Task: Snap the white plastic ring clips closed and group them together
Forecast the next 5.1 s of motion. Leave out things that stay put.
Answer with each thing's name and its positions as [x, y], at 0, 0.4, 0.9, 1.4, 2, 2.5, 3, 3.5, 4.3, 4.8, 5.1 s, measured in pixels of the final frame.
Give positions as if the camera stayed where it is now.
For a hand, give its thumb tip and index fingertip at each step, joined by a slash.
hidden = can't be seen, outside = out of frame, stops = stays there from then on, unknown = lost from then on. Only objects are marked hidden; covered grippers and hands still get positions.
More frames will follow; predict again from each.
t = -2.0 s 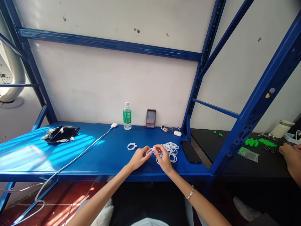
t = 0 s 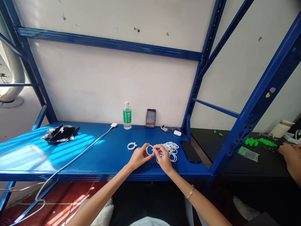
left hand: [154, 154]/[152, 147] [154, 154]/[152, 147] [154, 155]/[153, 148] [154, 155]/[153, 148] [154, 153]/[154, 146] [149, 147]/[149, 156] [150, 148]/[149, 159] [151, 148]/[149, 158] [151, 148]/[149, 158] [151, 149]/[149, 159] [154, 154]/[153, 154]

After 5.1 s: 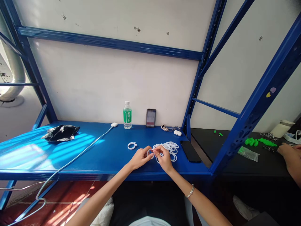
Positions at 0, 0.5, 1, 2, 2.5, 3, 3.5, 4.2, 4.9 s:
left hand: [154, 153]/[153, 154] [156, 156]/[153, 154] [153, 150]/[152, 148] [151, 147]/[154, 147] [152, 149]/[151, 155] [152, 149]/[154, 154] [152, 149]/[156, 149] [152, 150]/[153, 149] [151, 150]/[151, 152]

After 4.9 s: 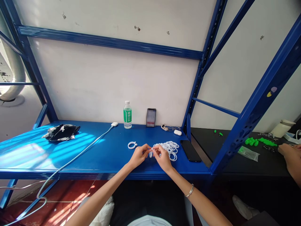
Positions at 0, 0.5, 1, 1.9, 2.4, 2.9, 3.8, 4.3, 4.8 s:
left hand: [152, 149]/[151, 151] [152, 150]/[151, 152] [152, 150]/[152, 150] [151, 150]/[152, 151] [154, 153]/[154, 147] [156, 155]/[155, 149] [155, 155]/[154, 151] [153, 151]/[151, 155] [152, 149]/[149, 155]

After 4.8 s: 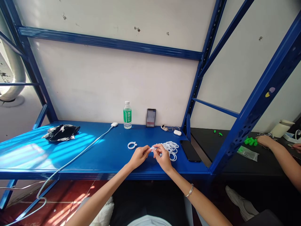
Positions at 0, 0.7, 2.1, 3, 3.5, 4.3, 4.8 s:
left hand: [151, 149]/[148, 155] [151, 148]/[148, 154] [150, 147]/[146, 154] [152, 149]/[153, 149] [155, 152]/[154, 146] stops

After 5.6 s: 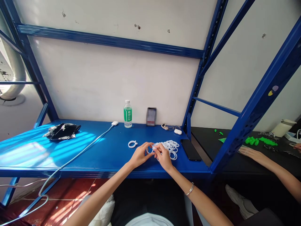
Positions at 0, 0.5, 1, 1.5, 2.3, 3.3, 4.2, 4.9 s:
left hand: [154, 152]/[155, 145] [154, 152]/[155, 145] [154, 152]/[154, 145] [154, 152]/[155, 146] [154, 150]/[156, 145] [151, 148]/[152, 155] [151, 147]/[151, 155] [153, 150]/[153, 144]

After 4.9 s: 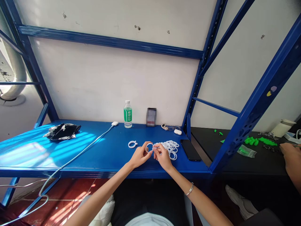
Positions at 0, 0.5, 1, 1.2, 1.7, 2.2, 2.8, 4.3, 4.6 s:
white plastic ring clip: [149, 148] [150, 148] [150, 148] [150, 147] [151, 149] [137, 141] [133, 143] stops
left hand: [153, 151]/[153, 145] [154, 153]/[154, 143] [153, 152]/[152, 145] [153, 151]/[152, 143] [154, 152]/[152, 145] [139, 142]/[137, 137] [135, 145]/[132, 142] [157, 157]/[157, 159] [154, 149]/[153, 153]
right hand: [153, 148]/[153, 149] [154, 147]/[153, 149] [154, 147]/[151, 148] [154, 147]/[152, 147] [156, 146]/[154, 146] [156, 149]/[153, 146] [155, 152]/[151, 150] [157, 146]/[154, 145] [157, 147]/[156, 143]

